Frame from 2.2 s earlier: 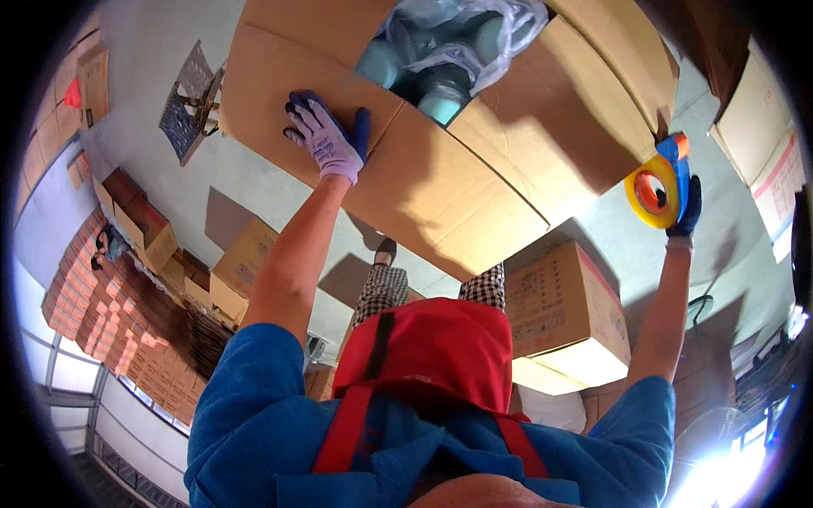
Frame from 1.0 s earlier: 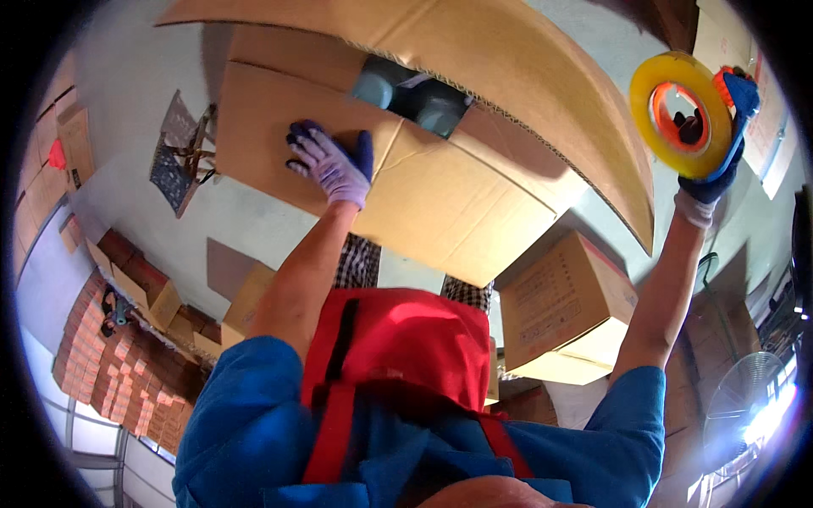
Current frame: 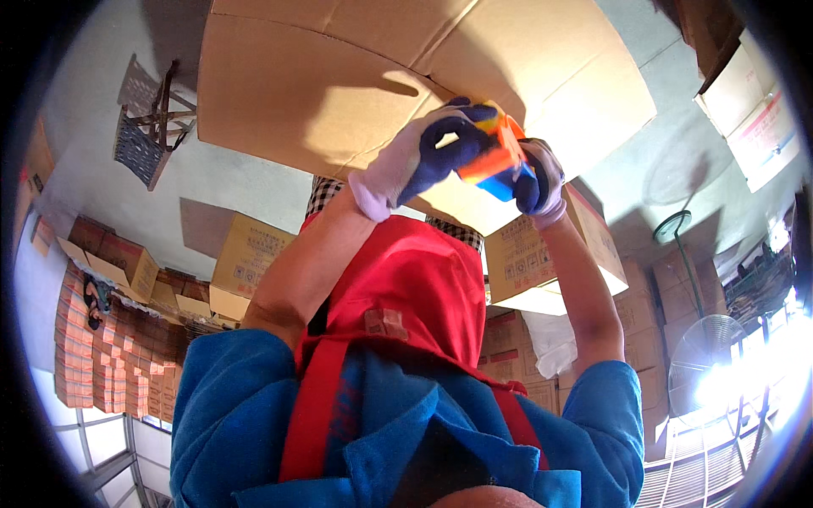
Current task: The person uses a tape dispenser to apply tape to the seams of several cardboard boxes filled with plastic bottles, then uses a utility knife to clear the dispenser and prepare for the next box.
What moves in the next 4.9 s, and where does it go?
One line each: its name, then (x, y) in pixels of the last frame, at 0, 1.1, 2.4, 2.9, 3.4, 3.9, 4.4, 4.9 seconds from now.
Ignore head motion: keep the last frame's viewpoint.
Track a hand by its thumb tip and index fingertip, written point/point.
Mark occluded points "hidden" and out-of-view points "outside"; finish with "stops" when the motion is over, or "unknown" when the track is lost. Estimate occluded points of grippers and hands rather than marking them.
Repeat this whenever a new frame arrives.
tape dispenser with yellow tape roll: (498, 152) (499, 190) (493, 191) (494, 190) (505, 209) (494, 207) (502, 224) (502, 215)
left hand: (470, 144)/(485, 127) (492, 215)/(494, 186) (474, 192)/(470, 171) (480, 195)/(480, 170) (510, 213)/(503, 167) (522, 200)/(539, 166) (527, 197)/(546, 189) (511, 192)/(522, 190)
right hand: (506, 172)/(518, 148) (510, 206)/(511, 185) (498, 230)/(504, 186) (499, 225)/(505, 186) (488, 221)/(488, 194) (481, 229)/(496, 199) (486, 228)/(495, 202) (491, 229)/(501, 201)

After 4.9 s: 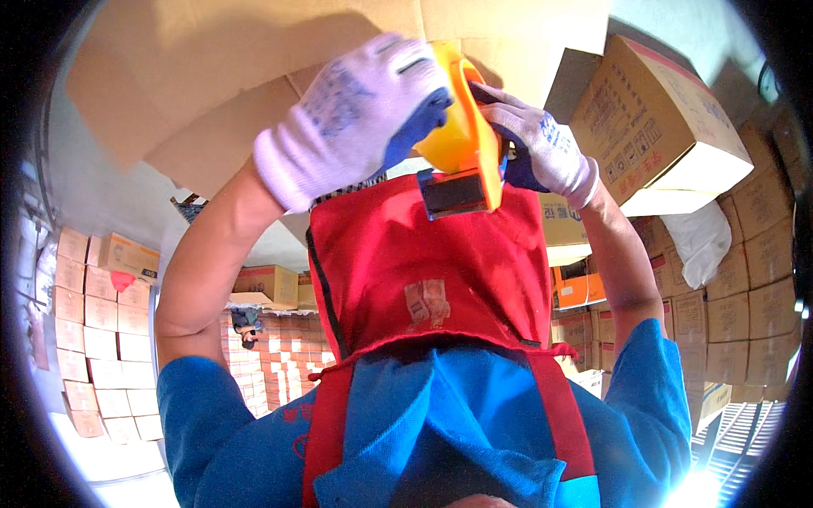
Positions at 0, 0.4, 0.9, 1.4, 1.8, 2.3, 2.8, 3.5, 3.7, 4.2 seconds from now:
tape dispenser with yellow tape roll: (460, 133) (451, 127) (425, 94) (428, 87) (374, 80) (293, 66) (231, 82) (208, 98) (206, 107) (211, 100)
left hand: (422, 105)/(430, 92) (407, 100)/(417, 87) (387, 23)/(389, 34) (304, 19)/(320, 30) (153, 81)/(178, 64) (81, 179)/(89, 162) (121, 218)/(114, 204) (153, 271)/(141, 256) (149, 282)/(143, 266) (126, 179)/(130, 172)
right hand: (487, 150)/(471, 109) (474, 155)/(460, 106) (448, 161)/(449, 87) (442, 152)/(440, 109) (404, 140)/(388, 82) (335, 101)/(299, 55) (270, 121)/(235, 75) (241, 126)/(202, 91) (243, 136)/(197, 107) (210, 112)/(217, 86)

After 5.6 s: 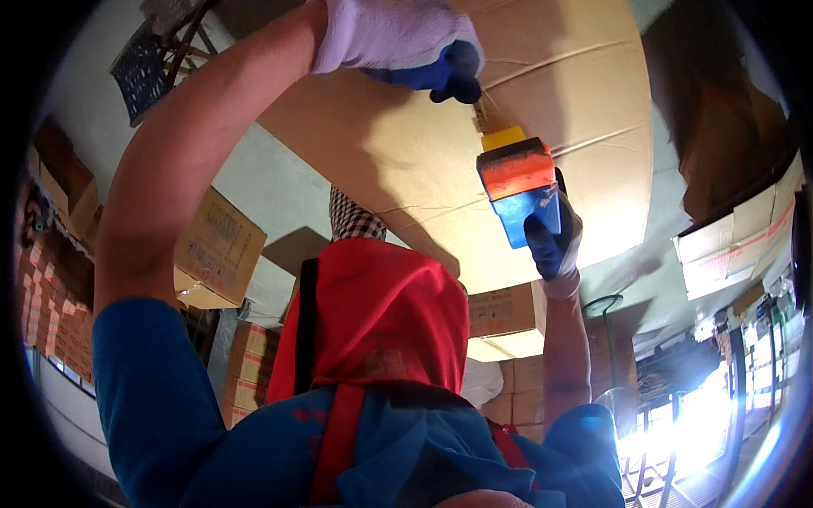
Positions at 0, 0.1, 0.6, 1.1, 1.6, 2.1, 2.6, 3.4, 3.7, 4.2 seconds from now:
tape dispenser with yellow tape roll: (518, 182) (515, 181) (498, 153) (468, 90) (473, 120) (461, 106) (463, 102) (463, 115) (484, 150) (510, 209)
left hand: (444, 98)/(447, 80) (464, 91)/(451, 86) (341, 21)/(344, 25) outside outside outside outside outside outside outside
right hand: (524, 219)/(532, 200) (522, 219)/(529, 198) (504, 193)/(520, 165) (491, 122)/(497, 109) (499, 156)/(503, 150) (474, 137)/(492, 137) (481, 132)/(492, 143) (470, 146)/(484, 151) (494, 185)/(504, 190) (516, 243)/(525, 239)

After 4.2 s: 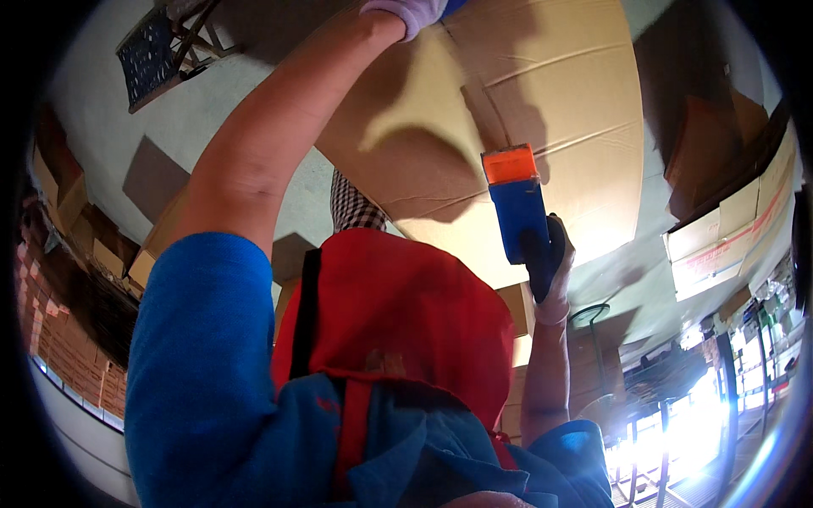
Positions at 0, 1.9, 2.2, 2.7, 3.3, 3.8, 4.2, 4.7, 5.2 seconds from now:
tape dispenser with yellow tape roll: (516, 198) (562, 333) (576, 388) (541, 465) (523, 471) (407, 481) (355, 447) (360, 415) (394, 378)
left hand: outside (539, 280)/(575, 257) (543, 413)/(582, 386) (531, 502)/(566, 494) outside outside (429, 411)/(427, 402) (472, 341)/(472, 337) (429, 358)/(429, 355)
right hand: (523, 230)/(530, 227) (571, 333)/(565, 305) (570, 370)/(574, 349) (537, 436)/(555, 424) (516, 476)/(538, 468) (402, 486)/(408, 480) (352, 452)/(354, 443) (355, 415)/(366, 415) (386, 377)/(395, 375)

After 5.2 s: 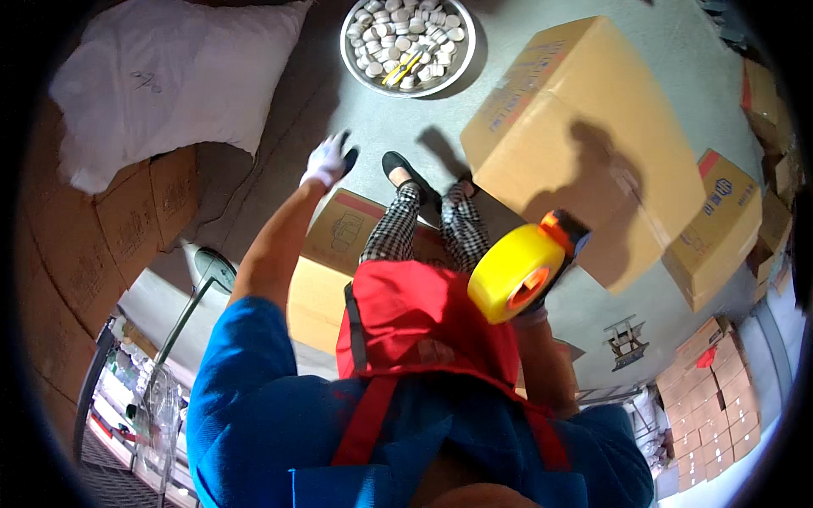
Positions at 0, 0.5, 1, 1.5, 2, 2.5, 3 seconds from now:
tape dispenser with yellow tape roll: (526, 267) (488, 283) (478, 242) (478, 329) (459, 358) (456, 362) (455, 354)
yellow utility knife: (404, 67) (418, 67) (347, 255) (376, 398) (374, 413) (394, 412) (392, 407)
left hand: (358, 150)/(349, 134) (413, 68)/(411, 62) (337, 244)/(365, 230) (376, 390)/(381, 382) (383, 405)/(380, 396) (388, 403)/(395, 395) (390, 399)/(388, 391)
right hand: (548, 261)/(518, 249) (492, 265)/(472, 260) (496, 237)/(475, 225) (476, 318)/(460, 313) (448, 354)/(441, 345) (441, 358)/(438, 349) (444, 348)/(437, 338)

